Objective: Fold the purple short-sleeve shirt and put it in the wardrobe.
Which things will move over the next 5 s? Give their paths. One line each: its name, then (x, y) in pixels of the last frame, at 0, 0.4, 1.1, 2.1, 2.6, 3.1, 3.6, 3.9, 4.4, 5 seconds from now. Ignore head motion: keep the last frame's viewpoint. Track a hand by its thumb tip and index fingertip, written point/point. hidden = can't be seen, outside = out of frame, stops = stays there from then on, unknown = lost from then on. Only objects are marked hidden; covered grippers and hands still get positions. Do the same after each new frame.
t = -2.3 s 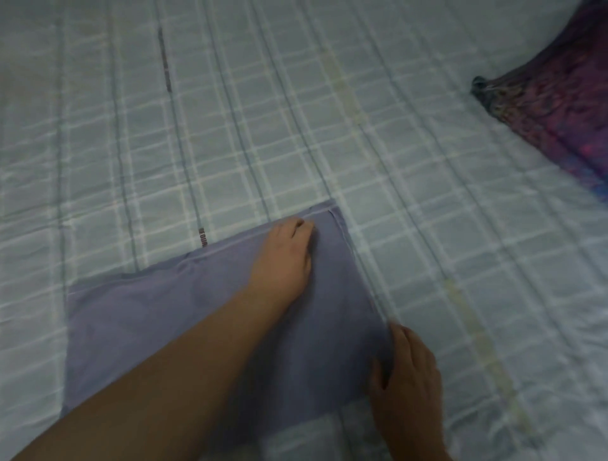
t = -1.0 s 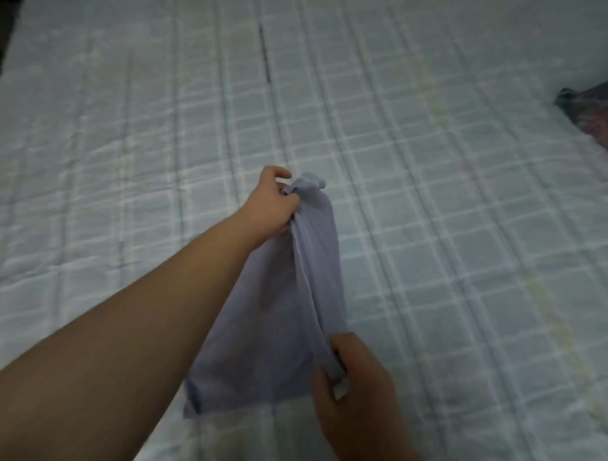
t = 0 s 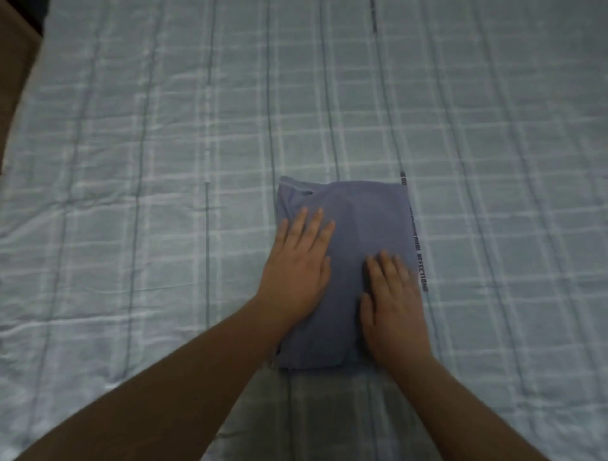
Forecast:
purple short-sleeve shirt: (347, 274) (347, 272) (348, 275) (379, 417) (359, 336) (357, 326) (353, 320) (360, 326) (357, 320) outside
left hand: (325, 256)/(327, 225) (317, 288)/(311, 255) (296, 353)/(272, 334) outside (273, 305)/(288, 308) (329, 328)/(330, 283) (343, 329)/(332, 295) (284, 322)/(276, 299) (308, 308)/(289, 313) outside
right hand: (366, 294)/(371, 262) (377, 293)/(385, 261) (406, 337)/(419, 328) outside/(475, 436) (439, 297)/(424, 293) (402, 303)/(391, 279) (371, 312)/(366, 278) (427, 305)/(427, 290) (410, 296)/(406, 304) (526, 436)/(454, 378)

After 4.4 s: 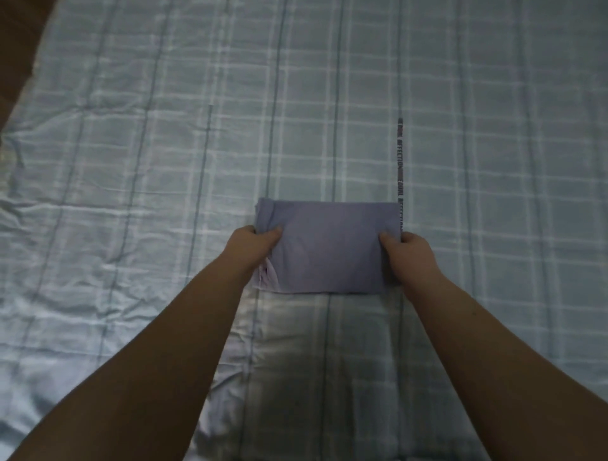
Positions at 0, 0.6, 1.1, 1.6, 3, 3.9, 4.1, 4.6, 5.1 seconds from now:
purple short-sleeve shirt: (329, 246) (232, 271) hidden hidden hidden hidden hidden hidden hidden
left hand: (284, 226)/(270, 233) outside/(56, 259) unknown
right hand: (382, 231)/(378, 241) (388, 234)/(355, 211) unknown

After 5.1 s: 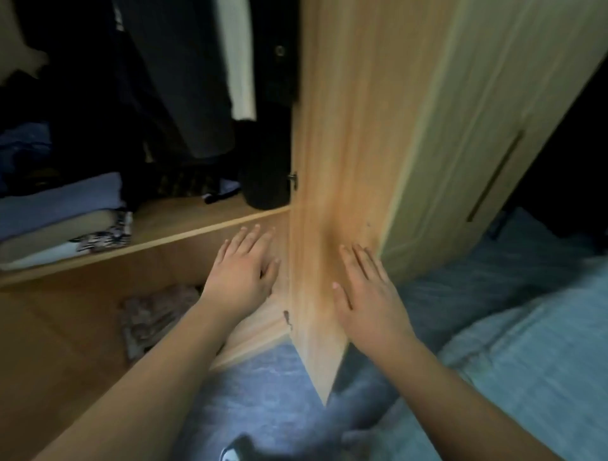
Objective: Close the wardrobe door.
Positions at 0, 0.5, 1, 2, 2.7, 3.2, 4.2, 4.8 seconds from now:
light wooden wardrobe door: (351, 162) (361, 135) (261, 139) (197, 97) (198, 104) (200, 109) stops
left hand: (275, 257)/(271, 226) (333, 235)/(328, 198) (209, 256)/(203, 219) (86, 228)/(77, 199) outside outside (120, 237)/(131, 195) (120, 222)/(129, 179)
right hand: (337, 283)/(345, 245) (386, 230)/(403, 195) (254, 267)/(271, 211) (156, 217)/(149, 179) outside outside (204, 228)/(196, 203) (205, 224)/(195, 202)

